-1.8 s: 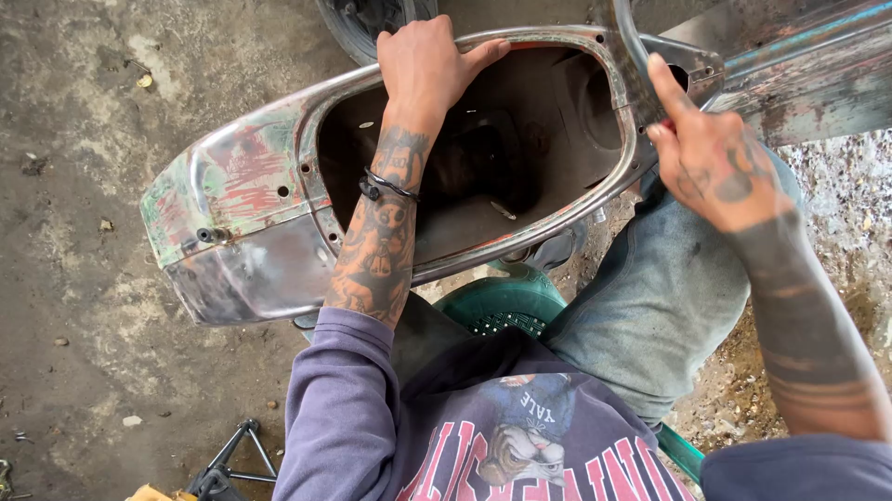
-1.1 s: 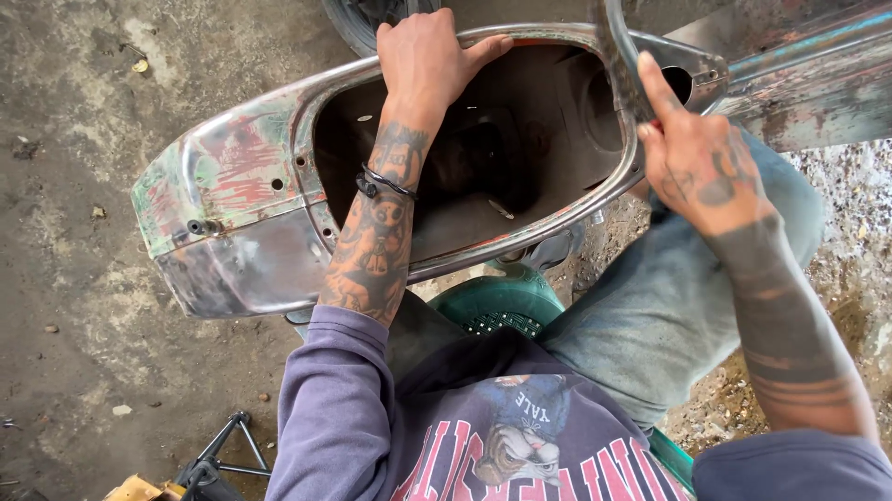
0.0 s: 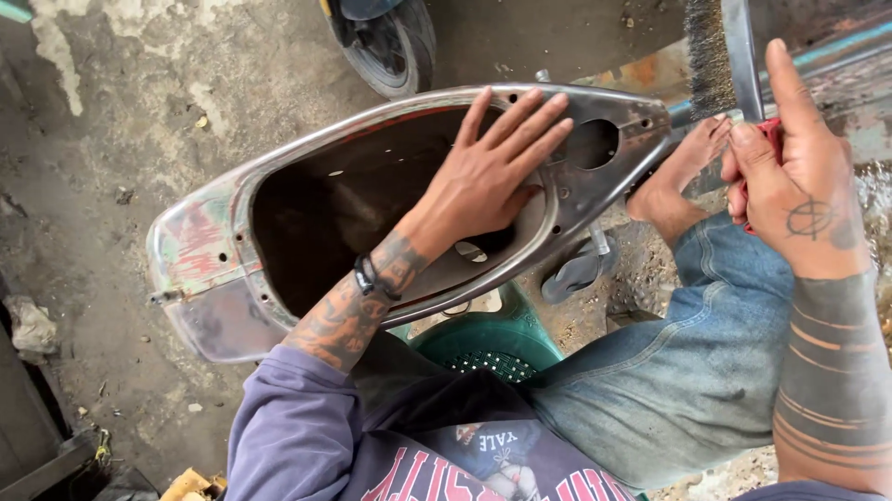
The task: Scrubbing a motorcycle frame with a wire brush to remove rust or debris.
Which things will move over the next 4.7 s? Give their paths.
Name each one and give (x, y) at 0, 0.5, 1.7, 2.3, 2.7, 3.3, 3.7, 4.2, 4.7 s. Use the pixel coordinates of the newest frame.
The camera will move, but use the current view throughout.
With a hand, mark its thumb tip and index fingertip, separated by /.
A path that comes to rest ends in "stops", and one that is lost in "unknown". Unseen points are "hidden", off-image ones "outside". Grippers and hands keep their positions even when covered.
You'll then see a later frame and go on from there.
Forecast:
wire brush with red handle: (748, 97) (761, 91) (557, 127) (594, 101) (563, 129) (569, 132) (559, 138) (557, 144) (548, 160)
left hand: (526, 197)/(566, 119) (428, 114)/(414, 89) (428, 128)/(417, 90) (430, 128)/(417, 87) (427, 125)/(417, 85) (425, 128)/(414, 89) stops
right hand: (738, 132)/(779, 46) (764, 130)/(773, 106) (560, 109)/(611, 97) (610, 88)/(650, 79) (561, 112)/(612, 98) (555, 131)/(606, 118) (541, 130)/(596, 116) (542, 133)/(595, 109) (522, 175)/(573, 147)

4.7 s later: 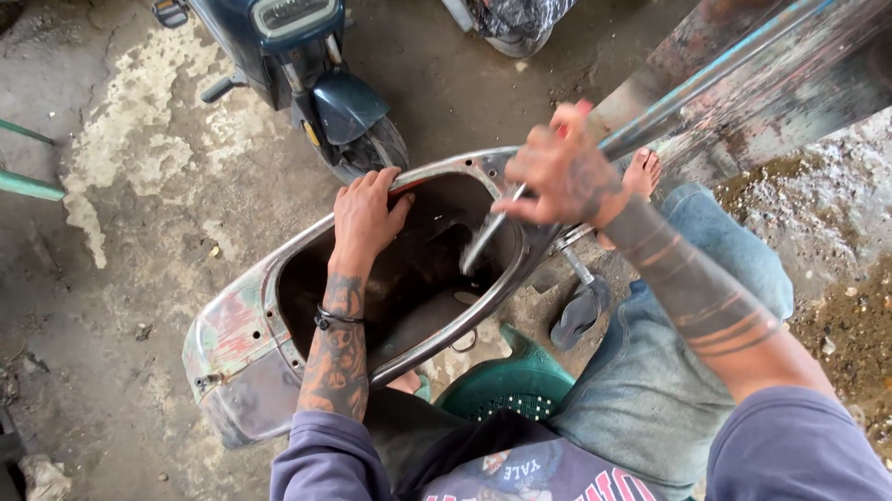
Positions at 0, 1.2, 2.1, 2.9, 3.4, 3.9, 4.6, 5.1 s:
wire brush with red handle: (514, 198) (521, 203) (518, 201) (535, 175) (509, 204) (520, 181) (513, 195) (517, 190)
right hand: (496, 213)/(531, 184) (508, 197)/(538, 170) (501, 199)/(540, 176) (520, 164)/(564, 153) (490, 201)/(524, 178) (501, 181)/(537, 160) (494, 181)/(532, 165) (497, 169)/(538, 163)

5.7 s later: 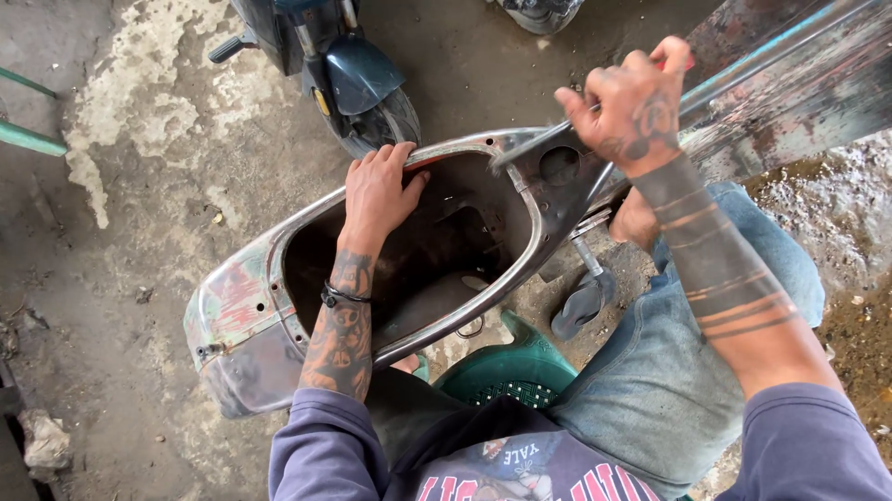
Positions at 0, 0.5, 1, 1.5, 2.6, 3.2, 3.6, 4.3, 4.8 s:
wire brush with red handle: (576, 120) (548, 157) (524, 197) (527, 197) (582, 122) (529, 198) (535, 181) (571, 130) (564, 147)
right hand: (554, 107)/(593, 117) (535, 129)/(573, 140) (513, 168)/(545, 171) (514, 161)/(553, 173) (592, 92)/(612, 112) (522, 151)/(554, 165) (526, 140)/(556, 157) (566, 100)/(588, 126) (565, 109)/(586, 134)

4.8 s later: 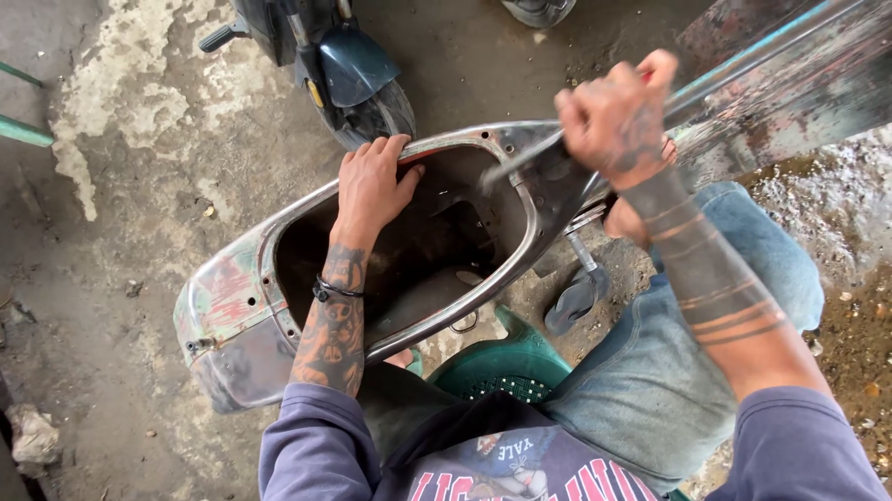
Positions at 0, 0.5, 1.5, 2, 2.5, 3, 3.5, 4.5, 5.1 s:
wire brush with red handle: (562, 138) (538, 170) (519, 195) (539, 167) (561, 134) (570, 130) (537, 177) (557, 149) (578, 129)
right hand: (563, 99)/(584, 125) (531, 132)/(559, 150) (509, 161)/(536, 171) (533, 127)/(557, 152) (557, 103)/(576, 130) (584, 91)/(600, 115) (535, 125)/(562, 150) (559, 112)/(579, 134) (580, 96)/(601, 122)

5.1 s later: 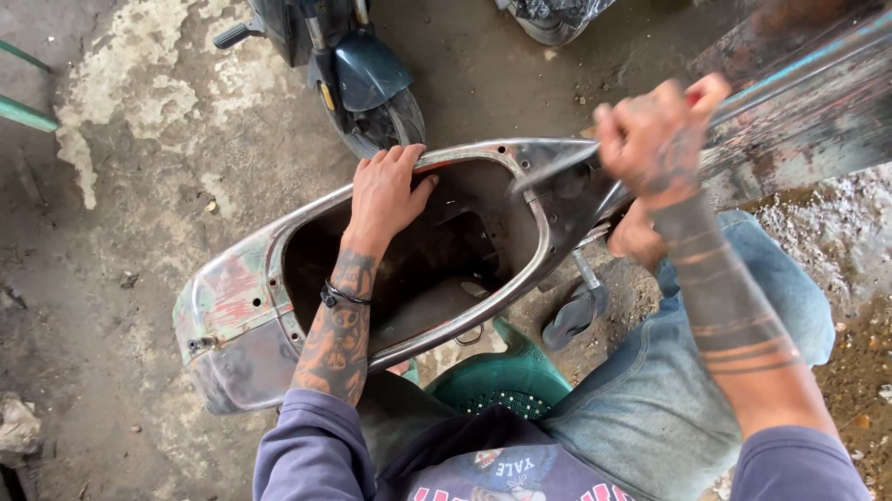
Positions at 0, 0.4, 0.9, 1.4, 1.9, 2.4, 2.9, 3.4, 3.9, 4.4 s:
wire brush with red handle: (599, 146) (608, 141) (560, 188) (562, 182) (598, 140) (615, 128) (592, 146) (560, 181) (552, 189) (572, 163)
right hand: (604, 113)/(623, 141) (615, 108)/(631, 137) (566, 146)/(590, 170) (564, 139)/(592, 161) (606, 111)/(620, 133) (621, 104)/(631, 128) (600, 113)/(616, 141) (574, 139)/(591, 160) (550, 144)/(580, 167) (582, 126)/(596, 155)

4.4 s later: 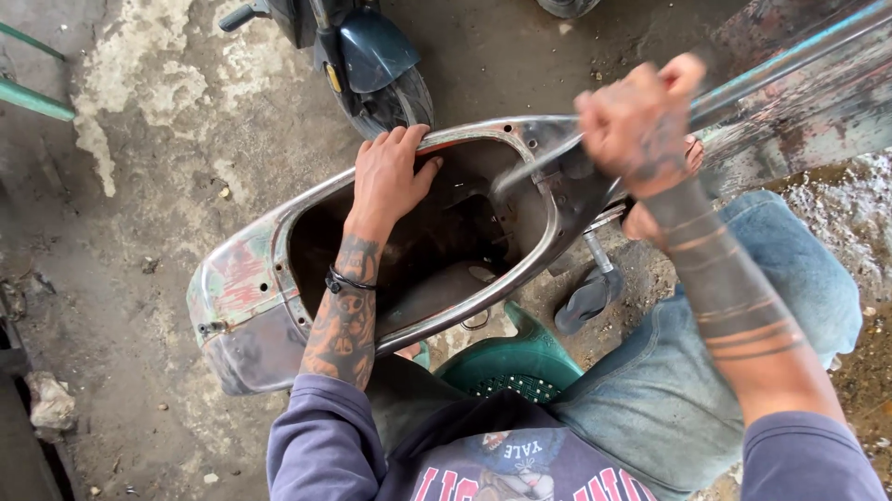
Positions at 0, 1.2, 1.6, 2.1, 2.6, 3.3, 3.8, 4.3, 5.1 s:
wire brush with red handle: (580, 139) (556, 172) (548, 177) (562, 158) (585, 126) (555, 170) (557, 170) (571, 143) (556, 167)
right hand: (590, 99)/(605, 130) (550, 134)/(582, 155) (542, 141)/(568, 157) (563, 121)/(587, 142) (585, 101)/(609, 125) (562, 126)/(586, 144) (554, 134)/(586, 154) (568, 120)/(596, 138) (552, 135)/(583, 147)

